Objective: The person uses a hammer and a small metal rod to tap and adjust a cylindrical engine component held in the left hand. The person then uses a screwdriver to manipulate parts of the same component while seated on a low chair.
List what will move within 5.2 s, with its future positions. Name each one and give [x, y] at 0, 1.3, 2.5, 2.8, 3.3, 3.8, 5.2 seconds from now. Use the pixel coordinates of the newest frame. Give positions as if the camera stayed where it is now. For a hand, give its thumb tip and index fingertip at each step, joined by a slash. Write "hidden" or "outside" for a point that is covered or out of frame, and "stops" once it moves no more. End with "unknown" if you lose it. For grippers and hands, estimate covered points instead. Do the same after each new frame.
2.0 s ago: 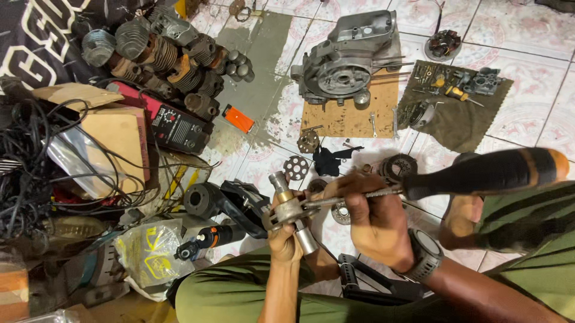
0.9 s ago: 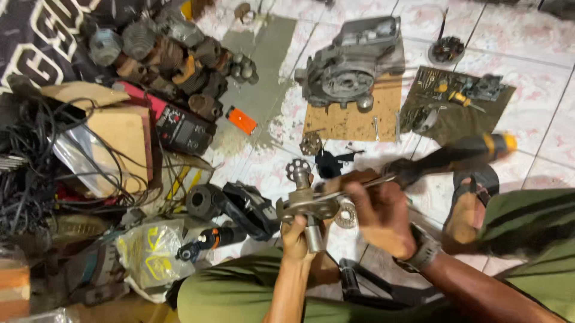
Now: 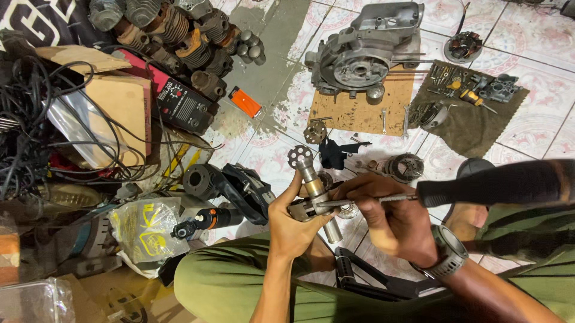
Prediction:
metal crankshaft-like engine component: [318, 201] [320, 208] [308, 195] [306, 199] [305, 197] [308, 193] [318, 198]
large black and orange screwdriver: [454, 191] [450, 230] [469, 196] [437, 197] [409, 216] [372, 246] [440, 251]
left hand: [337, 210]/[304, 168] [324, 223]/[309, 181] [323, 200]/[286, 175] [319, 203]/[285, 178] [319, 203]/[283, 186] [321, 203]/[308, 186] [328, 208]/[308, 203]
right hand: [364, 200]/[351, 201] [350, 214]/[341, 213] [377, 193]/[363, 194] [357, 189]/[352, 187] [357, 204]/[342, 204] [328, 209]/[330, 201] [348, 236]/[342, 229]

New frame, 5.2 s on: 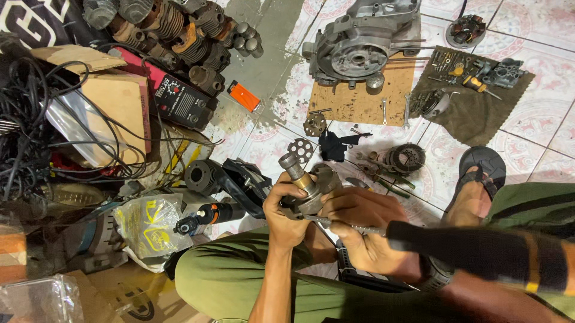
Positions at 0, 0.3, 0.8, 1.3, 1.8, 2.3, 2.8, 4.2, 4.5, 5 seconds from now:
metal crankshaft-like engine component: [311, 192] [307, 190] [308, 186] [310, 187] [318, 182] [322, 178] [336, 195] [354, 200] [355, 193] [352, 200]
large black and orange screwdriver: [431, 244] [402, 271] [402, 274] [383, 159] [384, 189] [378, 193] [378, 193] hidden hidden hidden
left hand: [322, 202]/[302, 197] [319, 199]/[304, 196] [317, 198]/[309, 191] [329, 199]/[291, 163] [333, 192]/[303, 158] [335, 188]/[308, 155] [346, 210]/[327, 168] [372, 226]/[341, 179] [355, 213]/[331, 180] [338, 200]/[351, 177]
right hand: [337, 231]/[333, 223] [315, 233]/[319, 222] [327, 233]/[328, 221] [386, 177]/[389, 175] [399, 221]/[406, 222] [396, 227]/[401, 231] [372, 158]/[362, 143] [374, 183]/[380, 183] [379, 182]/[385, 184] [363, 172]/[372, 178]

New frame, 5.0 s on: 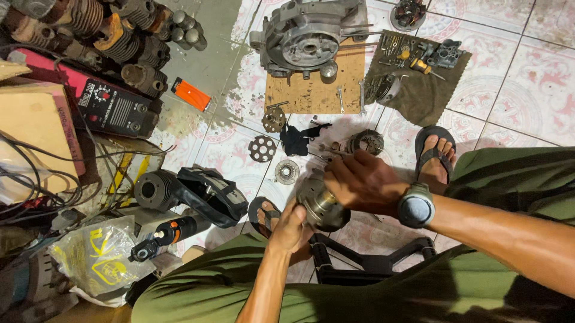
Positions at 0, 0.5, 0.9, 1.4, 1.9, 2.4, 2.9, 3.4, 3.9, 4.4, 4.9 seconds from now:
metal crankshaft-like engine component: [322, 203] [330, 193] [324, 199] [329, 197] [325, 207] [331, 197] [326, 199] [336, 201] [325, 196] [320, 195] [313, 199]
left hand: [307, 206]/[317, 176] [338, 217]/[311, 173] [286, 188]/[316, 178] [351, 225]/[317, 173] [302, 195]/[330, 182] [351, 227]/[323, 173] [322, 212]/[324, 196] [357, 226]/[323, 178] [346, 222]/[318, 178] [345, 220]/[308, 171] [341, 218]/[299, 172]
right hand: [329, 173]/[339, 179] [346, 180]/[356, 189] [335, 169]/[343, 171] [346, 186]/[357, 189] [335, 173]/[343, 175] [344, 191]/[359, 190] [341, 173]/[346, 179] [346, 188]/[359, 189] [342, 181]/[346, 183] [348, 170]/[342, 167] [328, 164]/[325, 166]

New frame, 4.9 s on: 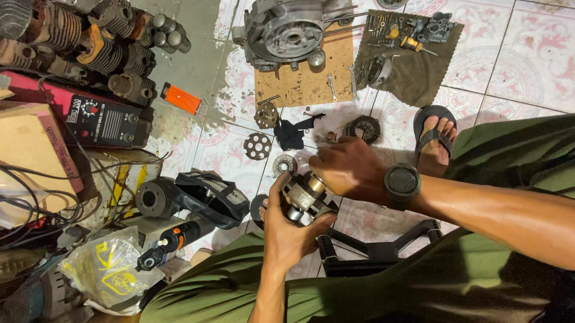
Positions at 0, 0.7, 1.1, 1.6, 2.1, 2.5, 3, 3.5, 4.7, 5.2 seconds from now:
metal crankshaft-like engine component: [307, 197] [308, 181] [301, 187] [298, 192] [287, 195] [283, 186] [288, 180] [290, 193] [306, 202] [310, 173]
left hand: [334, 216]/[290, 172] [308, 201]/[307, 180] [291, 201]/[289, 185] [292, 194]/[284, 179] [278, 196]/[279, 187] [269, 190]/[264, 187] [249, 216]/[252, 183] [270, 181]/[275, 185] [295, 192]/[301, 184] [302, 192]/[282, 173]
right hand: [321, 159]/[318, 161] [321, 152]/[333, 164] [325, 200]/[329, 182] [296, 187]/[283, 172] [297, 188]/[303, 180] [299, 185]/[302, 157] [312, 187]/[313, 178] [312, 188]/[323, 190] [305, 228]/[326, 224] [316, 208]/[327, 214]

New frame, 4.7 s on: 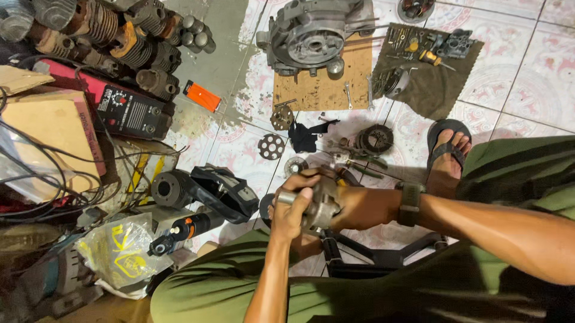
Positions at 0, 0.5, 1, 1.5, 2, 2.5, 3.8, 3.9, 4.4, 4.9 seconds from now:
metal crankshaft-like engine component: [317, 201] [324, 174] [319, 184] [308, 199] [314, 205] [295, 188] [319, 196] [323, 202] [316, 181] [327, 205]
left hand: [307, 191]/[314, 184] [316, 190]/[298, 171] [295, 187]/[301, 183] [290, 199]/[292, 191] [298, 204]/[301, 193] [275, 200]/[273, 199] [301, 203]/[300, 188] [301, 213]/[299, 193] [331, 200]/[299, 162] [337, 238]/[322, 171]
right hand: [315, 226]/[335, 224] [327, 208]/[337, 215] [313, 216]/[334, 225] [318, 210]/[306, 185] [316, 205]/[310, 192] [316, 229]/[310, 196] [314, 212]/[332, 211] [312, 215]/[316, 203] [342, 194]/[345, 179] [329, 202]/[313, 191]

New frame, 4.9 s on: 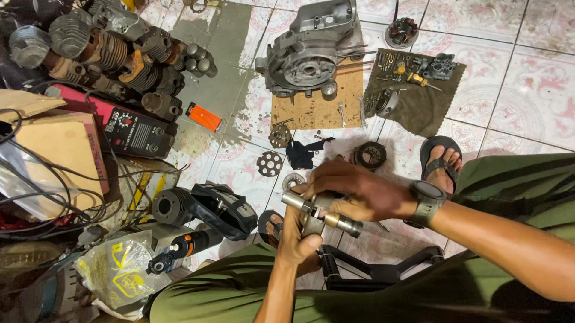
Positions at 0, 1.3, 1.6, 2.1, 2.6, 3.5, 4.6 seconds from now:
metal crankshaft-like engine component: [320, 213] [303, 194] [304, 198] [315, 222] [316, 192] [314, 203] [313, 189]
left hand: [330, 244]/[316, 182] [291, 191]/[293, 179] [311, 199]/[294, 178] [321, 252]/[305, 191] [309, 195]/[305, 187] [306, 203]/[306, 195] [293, 196]/[294, 174]
right hand: [321, 209]/[306, 199] [332, 190]/[334, 189] [334, 207]/[340, 212] [320, 247]/[315, 243] [330, 227]/[340, 210] [324, 192]/[314, 188] [318, 184]/[310, 176]

